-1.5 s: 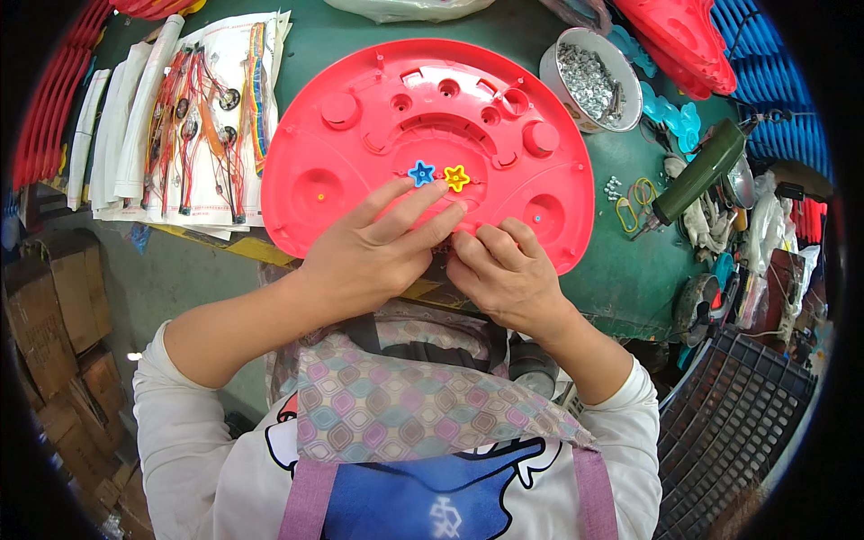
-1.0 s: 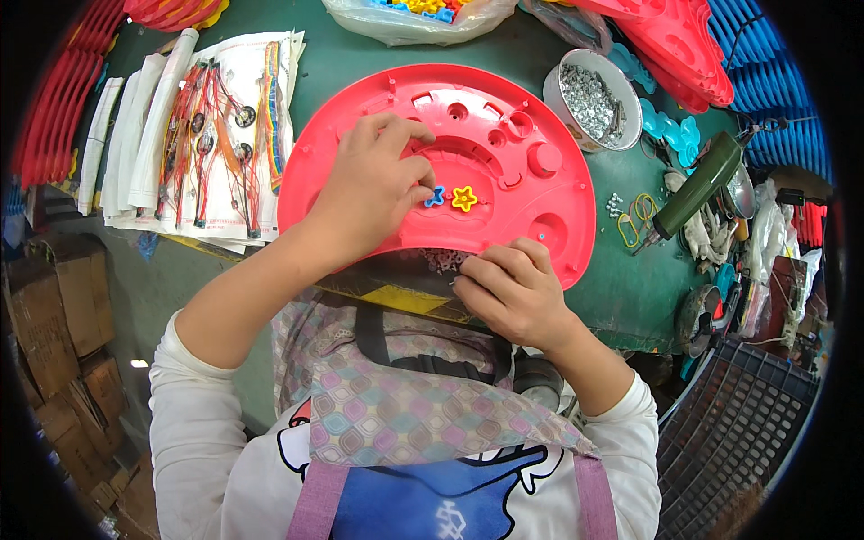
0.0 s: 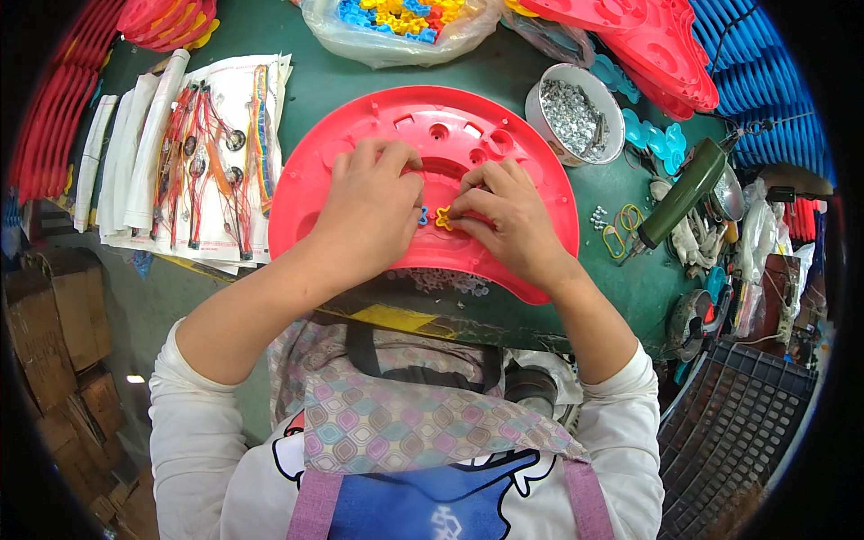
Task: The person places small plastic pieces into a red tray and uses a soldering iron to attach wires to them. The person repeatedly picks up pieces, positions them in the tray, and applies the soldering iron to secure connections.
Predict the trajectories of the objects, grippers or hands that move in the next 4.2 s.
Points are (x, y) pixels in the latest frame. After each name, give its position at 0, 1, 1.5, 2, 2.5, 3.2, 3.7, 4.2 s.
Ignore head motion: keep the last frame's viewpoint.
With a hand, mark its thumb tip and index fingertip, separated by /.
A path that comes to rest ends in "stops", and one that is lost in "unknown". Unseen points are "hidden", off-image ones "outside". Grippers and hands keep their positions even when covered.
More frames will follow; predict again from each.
green electric screwdriver: (682, 193) (682, 193) (682, 193) (685, 192) (674, 269) (585, 337) (583, 357) (578, 316)
left hand: (411, 209)/(412, 197) (403, 218)/(407, 207) (398, 220)/(400, 214) (400, 217)/(401, 209) (400, 210)/(400, 204) (430, 315)/(433, 302) (425, 306)/(426, 293) (248, 173)/(240, 169)
right hand: (459, 225)/(460, 212) (457, 254)/(472, 240) (583, 236)/(594, 225) (687, 191)/(678, 182) (726, 320)/(678, 191) (623, 413)/(552, 259) (637, 440)/(582, 249) (650, 411)/(588, 192)

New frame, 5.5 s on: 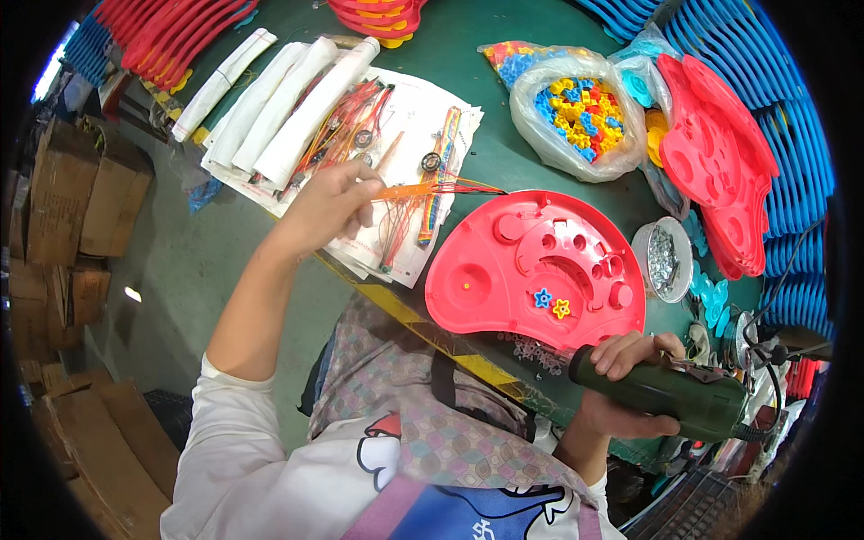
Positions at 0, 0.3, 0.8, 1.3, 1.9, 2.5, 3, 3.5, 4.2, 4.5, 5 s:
green electric screwdriver: (659, 389) (658, 391) (675, 393) (693, 396) (647, 321) (687, 374) (678, 345) (678, 347) (675, 360) (669, 351) (649, 408)
orange circuit board with wires and speaker: (405, 192) (394, 200) (389, 107) (535, 267) (556, 305) (541, 302) (541, 306) (545, 303) (543, 302) (543, 304) (565, 310)
left hand: (378, 186)/(375, 197) (370, 196)/(373, 185) (372, 73)/(377, 81) (534, 292)/(537, 284) (541, 313)/(558, 298) (529, 305)/(539, 293) (532, 308)/(537, 300) (539, 307)/(544, 296) (536, 302)/(529, 298) (534, 300)/(528, 300) (545, 339)/(555, 332)
right hand: (674, 441)/(662, 328) (675, 439)/(662, 328) (694, 445)/(682, 331) (707, 450)/(704, 340) (616, 340)/(585, 309) (681, 439)/(694, 317) (683, 394)/(659, 277) (680, 406)/(668, 285) (664, 418)/(664, 293) (645, 399)/(629, 282) (650, 468)/(622, 366)

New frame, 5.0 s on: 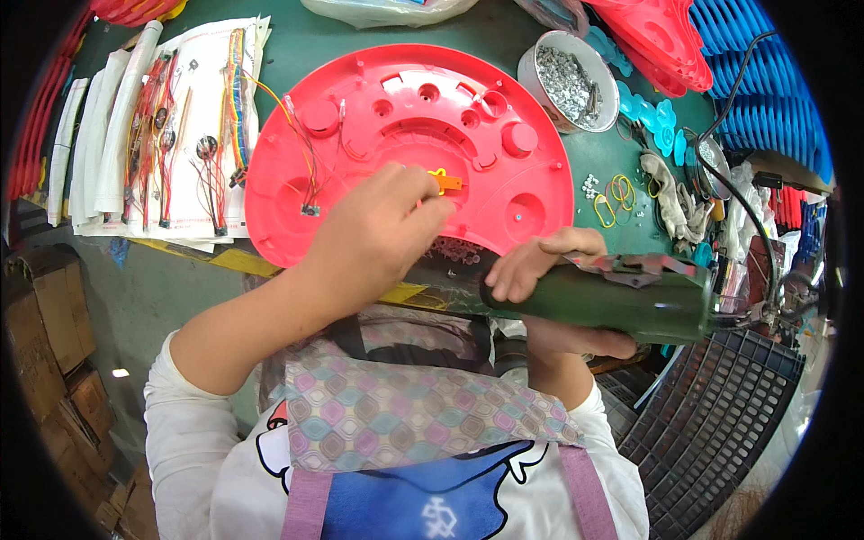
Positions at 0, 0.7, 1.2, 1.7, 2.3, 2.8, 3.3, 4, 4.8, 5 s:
green electric screwdriver: (601, 297) (664, 291) (683, 253) (684, 180) (684, 164) (669, 152) (683, 126) (692, 242) (672, 273) (667, 287)
left hand: (430, 228)/(436, 216) (465, 251)/(471, 233) (487, 206)/(485, 187) (491, 150)/(493, 130) (499, 142)/(498, 123) (486, 137)/(483, 122) (490, 133)/(495, 113) (526, 205)/(541, 182) (506, 233)/(508, 217) (511, 251)/(501, 222)
right hand: (637, 371)/(546, 234) (701, 384)/(684, 202) (712, 356)/(692, 166) (721, 279)/(682, 99) (726, 270)/(683, 86) (705, 238)/(653, 76) (727, 200)/(640, 47) (704, 296)/(691, 185) (694, 355)/(685, 210) (674, 370)/(665, 216)

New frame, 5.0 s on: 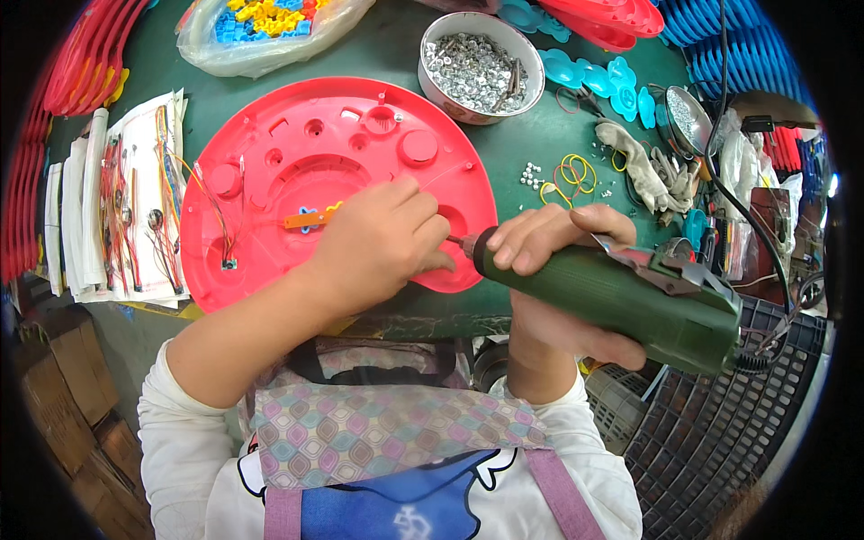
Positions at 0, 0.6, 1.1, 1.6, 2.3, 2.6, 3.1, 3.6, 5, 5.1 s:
green electric screwdriver: (607, 293) (581, 273) (634, 300) (656, 237) (646, 250) (584, 253) (432, 260) (375, 258) (212, 239) (214, 240)
orange circuit board with wires and speaker: (316, 219) (316, 219) (316, 219) (316, 219) (316, 219) (316, 219) (316, 219) (295, 223) hidden hidden
left hand: (440, 267)/(418, 241) (431, 280)/(409, 247) (374, 350)/(384, 338) (359, 326)/(365, 314) (450, 225)/(448, 209) (379, 251)/(368, 237) (184, 241)/(169, 219) (183, 206)/(174, 189) (230, 173)/(229, 160) (229, 172)/(228, 159)
right hand: (635, 393)/(590, 201) (588, 337)/(489, 216) (696, 379)/(645, 208) (688, 279)/(647, 165) (701, 330)/(669, 170) (671, 345)/(582, 138) (587, 409)/(383, 103) (564, 388)/(305, 105) (289, 341)/(177, 184) (294, 341)/(177, 188)

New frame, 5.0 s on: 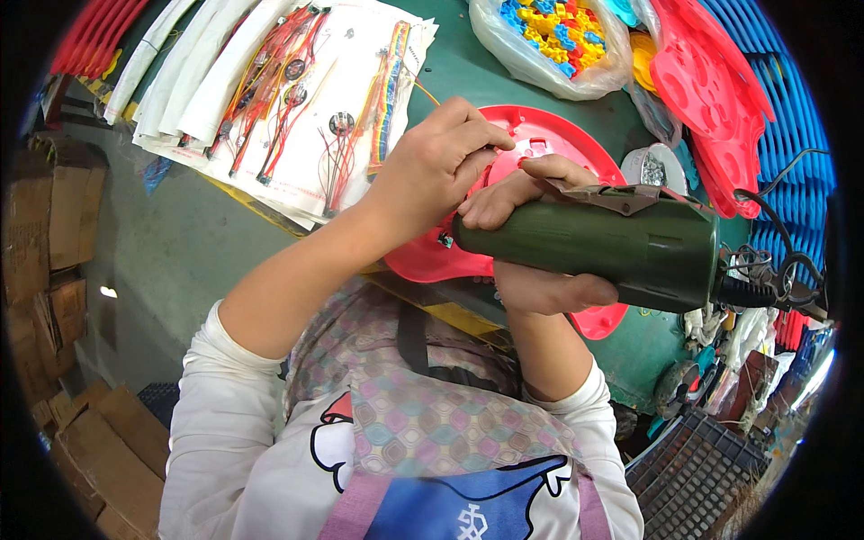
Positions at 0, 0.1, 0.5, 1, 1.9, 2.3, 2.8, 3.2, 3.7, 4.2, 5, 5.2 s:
green electric screwdriver: (587, 240) (591, 244) (575, 237) (688, 271) (675, 315) (673, 313) (652, 379) (624, 372) (659, 372) (682, 351) (680, 322) (679, 317)
orange circuit board with wires and speaker: hidden hidden hidden (535, 239) (515, 239) (522, 238) (549, 247) (549, 247) (549, 247) (549, 247) (543, 244) (543, 245)
left hand: (489, 151)/(503, 143) (489, 150)/(504, 142) (489, 147)/(499, 139) (499, 157)/(513, 135) (592, 193)/(593, 188) (593, 193)/(597, 184) (590, 225)/(607, 215) (486, 304)/(485, 296) (487, 312)/(491, 307) (529, 272)/(539, 265) (517, 246)/(529, 237) (519, 245)/(525, 238)
right hand: (621, 344)/(529, 150) (624, 344)/(529, 154) (603, 339)/(496, 169) (723, 350)/(710, 193) (689, 371)/(686, 262) (693, 365)/(688, 260) (669, 424)/(653, 335) (630, 430)/(602, 310) (672, 435)/(681, 315) (690, 419)/(710, 291) (677, 391)/(678, 250) (672, 388)/(666, 244)

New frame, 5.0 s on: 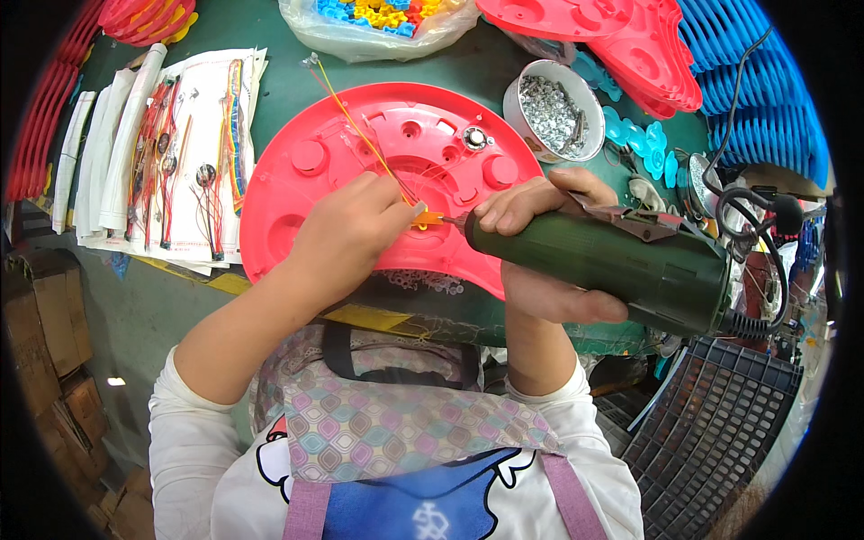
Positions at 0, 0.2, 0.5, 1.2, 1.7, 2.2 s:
green electric screwdriver: (598, 259) (592, 254) (595, 257) (518, 223) (511, 218) (546, 211)
orange circuit board with wires and speaker: (419, 217) (420, 218) (414, 216) (384, 214) (380, 213) (394, 215)
left hand: (400, 227)/(407, 215) (403, 225)/(403, 216) (408, 225)/(409, 206) (374, 222)/(365, 213) stops
right hand: (627, 347)/(563, 167) (614, 348)/(543, 166) (645, 362)/(552, 138) (567, 336)/(439, 134) (534, 314)/(413, 125) (615, 289)/(475, 111)

